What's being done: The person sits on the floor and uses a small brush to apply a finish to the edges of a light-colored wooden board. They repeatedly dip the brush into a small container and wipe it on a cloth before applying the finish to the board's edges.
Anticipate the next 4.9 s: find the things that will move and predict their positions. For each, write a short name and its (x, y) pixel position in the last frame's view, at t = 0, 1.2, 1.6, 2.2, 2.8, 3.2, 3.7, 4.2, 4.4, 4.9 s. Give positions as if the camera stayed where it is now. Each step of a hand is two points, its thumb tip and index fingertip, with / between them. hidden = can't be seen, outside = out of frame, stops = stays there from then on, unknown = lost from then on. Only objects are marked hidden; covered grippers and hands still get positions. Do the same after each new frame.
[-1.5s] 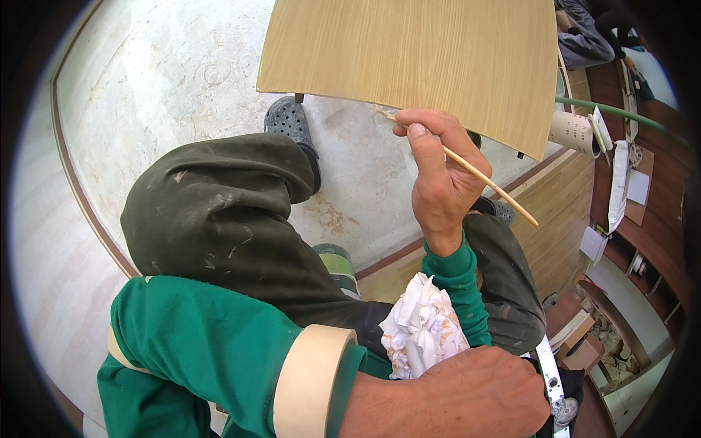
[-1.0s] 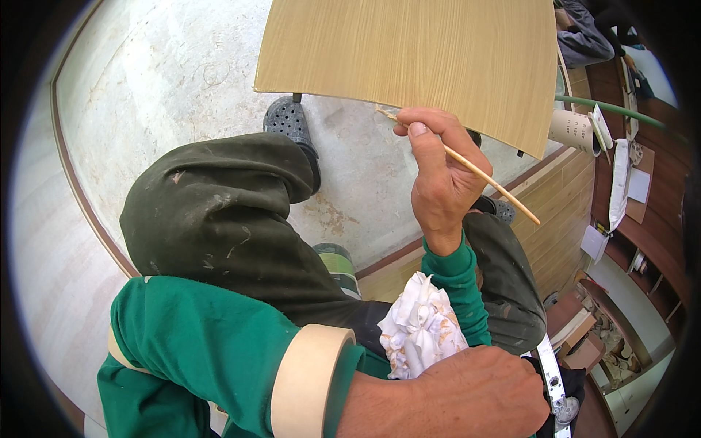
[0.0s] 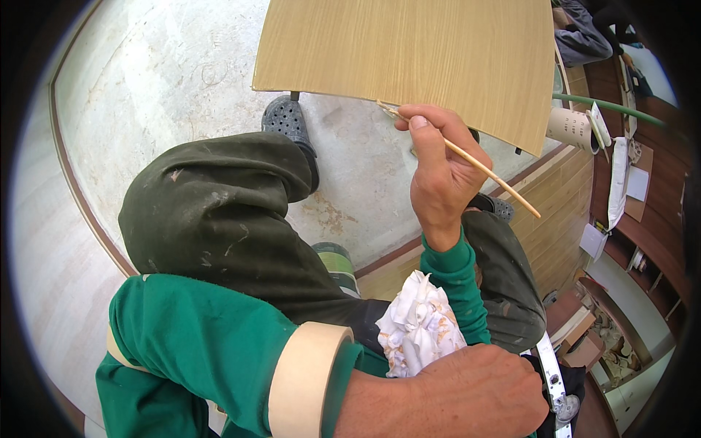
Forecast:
thin wooden-handled paintbrush: (459, 152) (558, 268) (531, 319) (541, 328) (535, 306) (544, 330) (552, 334) (513, 221) (474, 163) (465, 148)
stained white cloth: (421, 326) (466, 333) (428, 270) (467, 269) (451, 281) (444, 307) (433, 322) (420, 322) (435, 307) (436, 302)
left hand: (482, 428)/(483, 419) (510, 309)/(482, 307) (486, 217)/(470, 235) (498, 248)/(500, 250) (499, 257)/(477, 272) (496, 299)/(478, 298) (507, 306)/(487, 309) (529, 411)/(494, 399) (539, 394)/(522, 381) (522, 391)/(506, 388)
right hand: (415, 124)/(407, 116) (559, 261)/(553, 240) (542, 317)/(529, 301) (546, 322)/(537, 304) (532, 293)/(521, 278) (538, 324)/(528, 306) (544, 335)/(533, 315) (501, 201)/(480, 180) (437, 134)/(421, 122) (423, 118)/(413, 112)

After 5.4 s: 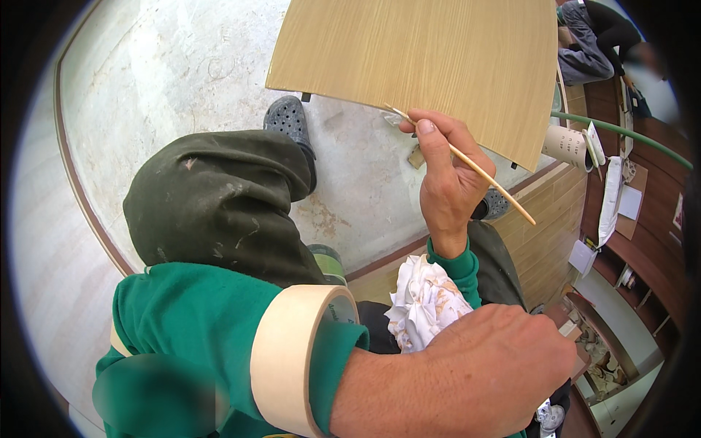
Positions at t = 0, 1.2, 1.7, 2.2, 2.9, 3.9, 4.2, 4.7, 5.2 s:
thin wooden-handled paintbrush: (462, 158) (467, 158) (468, 154) (471, 152) (470, 151) (465, 151) (465, 151) (484, 169) (470, 160)
stained white cloth: (427, 304) (424, 305) (424, 304) (423, 306) (422, 308) (419, 307) (418, 306) (401, 304) (402, 304)
left hand: (509, 388)/(495, 386) (505, 391)/(491, 387) (507, 393)/(494, 390) (508, 393)/(495, 388) (502, 397)/(491, 393) (496, 397)/(491, 390) (501, 393)/(493, 387) (523, 385)/(478, 371) (519, 389)/(478, 373)
right hand: (421, 126)/(413, 122) (425, 126)/(413, 122) (426, 120)/(415, 117) (430, 118)/(418, 115) (427, 117)/(414, 116) (419, 118)/(407, 118) (422, 117)/(409, 118) (453, 136)/(438, 130) (429, 124)/(415, 121)

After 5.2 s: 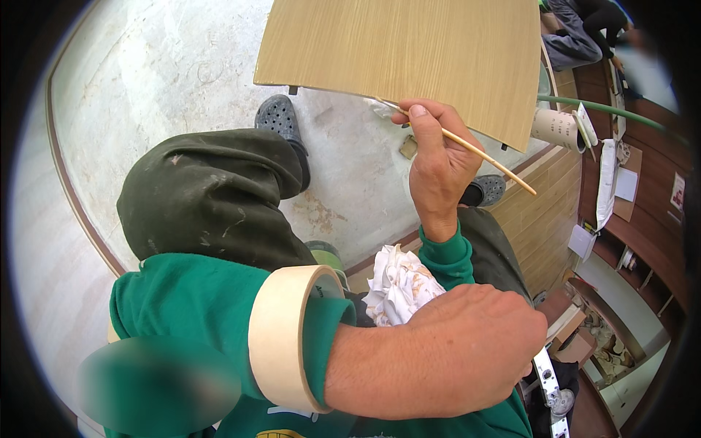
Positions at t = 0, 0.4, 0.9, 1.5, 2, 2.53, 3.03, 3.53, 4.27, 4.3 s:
thin wooden-handled paintbrush: (458, 140) (457, 140) (458, 136) (462, 134) (487, 182) (529, 284) (517, 296) (518, 293) (513, 290) (512, 287)
stained white cloth: (400, 287) (400, 287) (400, 286) (401, 286) (387, 281) (418, 249) (440, 271) (441, 281) (435, 279) (435, 278)
left hand: (527, 368)/(482, 354) (493, 363)/(489, 354) (490, 368)/(490, 358) (491, 370)/(494, 357) (506, 353)/(460, 345) (473, 209)/(463, 230) (489, 229)/(475, 258) (488, 267)/(471, 279) (476, 265)/(461, 275) (475, 264)/(459, 275)
right hand: (415, 108)/(402, 106) (412, 108)/(400, 108) (413, 104)/(400, 107) (415, 102)/(403, 103) (461, 154)/(449, 143) (529, 284)/(521, 262) (510, 287)/(505, 272) (509, 290)/(513, 280) (506, 287)/(506, 281) (505, 285)/(504, 277)

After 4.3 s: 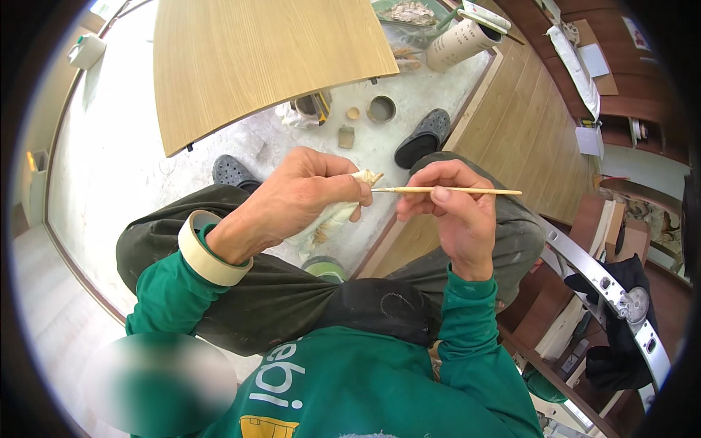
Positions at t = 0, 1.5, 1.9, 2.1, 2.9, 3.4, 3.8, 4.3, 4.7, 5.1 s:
thin wooden-handled paintbrush: (441, 191) (381, 144) (374, 142) (375, 143) (373, 144) (395, 146) (361, 118) (305, 115) (299, 113) (298, 114)
stained white cloth: (331, 218) (305, 220) (297, 215) (294, 213) (292, 215) (306, 234) (316, 239) (311, 235) (304, 234) (304, 234)
left hand: (364, 186)/(364, 205) (415, 248)/(373, 260) (411, 246)/(369, 257) (406, 245)/(366, 255) (405, 246)/(364, 255) (427, 267)/(385, 267) (445, 285)/(397, 282) (398, 292)/(391, 283) (384, 292)/(384, 275) (384, 294)/(382, 280)
right hand: (432, 192)/(421, 184) (368, 138)/(363, 137) (362, 137)/(357, 134) (362, 137)/(358, 133) (362, 135)/(359, 133) (381, 134)/(372, 134) (364, 114)/(340, 113) (281, 120)/(268, 114) (274, 121)/(262, 114) (272, 121)/(262, 114)

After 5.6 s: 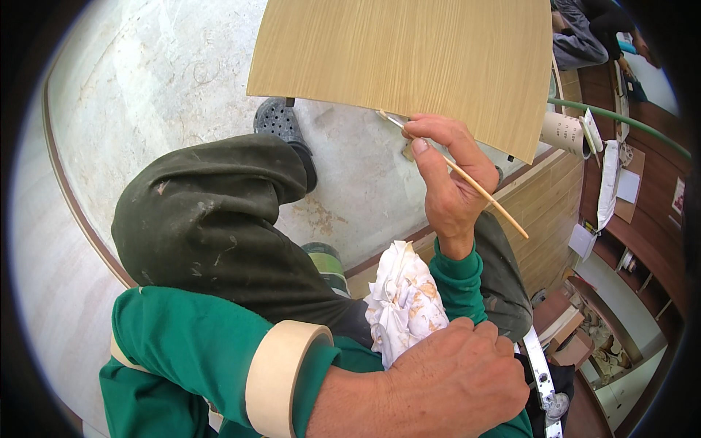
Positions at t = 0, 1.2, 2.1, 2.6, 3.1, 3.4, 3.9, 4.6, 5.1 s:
thin wooden-handled paintbrush: (456, 169) (457, 167) (457, 167) (459, 167) (461, 166) (462, 166) (514, 159) (516, 114) (448, 269)
stained white cloth: (404, 303) (403, 304) (401, 301) (400, 301) (400, 301) (399, 301) (373, 278) (359, 159) (363, 206)
left hand: (481, 400)/(476, 384) (476, 401)/(470, 388) (476, 397)/(469, 385) (475, 396)/(471, 383) (474, 395)/(467, 383) (475, 395)/(469, 383) (488, 339)/(441, 335) (363, 126)/(374, 137) (360, 149)/(382, 151)
right hand: (416, 145)/(413, 130) (415, 142)/(411, 129) (416, 143)/(411, 131) (418, 142)/(414, 130) (419, 140)/(415, 129) (420, 139)/(416, 127) (495, 132)/(478, 114) (511, 94)/(498, 79) (402, 233)/(430, 213)

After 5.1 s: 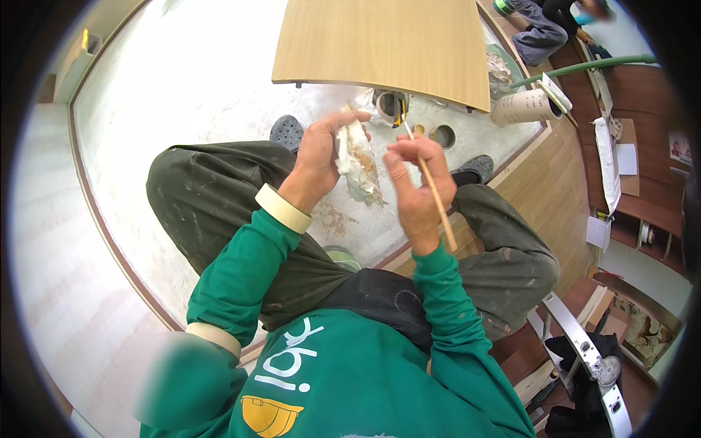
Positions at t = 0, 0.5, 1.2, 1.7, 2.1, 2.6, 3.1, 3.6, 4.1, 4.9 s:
thin wooden-handled paintbrush: (432, 184) (414, 201) (475, 229) (482, 231) (488, 235) (486, 231) (483, 223) (493, 239) (461, 226) (437, 189)
stained white cloth: (358, 162) (385, 171) (451, 205) (456, 207) (464, 211) (461, 206) (443, 194) (430, 197) (407, 206) (391, 169)
left hand: (348, 115)/(366, 119) (355, 131)/(364, 126) (365, 151)/(365, 156) (320, 134)/(319, 132) (310, 106)/(304, 109) (312, 131)/(310, 129) (425, 215)/(425, 182) (411, 204)/(419, 178) (413, 211)/(418, 191) (372, 149)/(381, 147)
right hand: (385, 156)/(403, 138) (385, 184)/(404, 163) (448, 203)/(472, 193) (462, 207)/(483, 200) (467, 212)/(486, 206) (462, 207)/(482, 200) (458, 191)/(484, 184) (457, 207)/(507, 191) (439, 208)/(458, 189) (400, 170)/(425, 146)

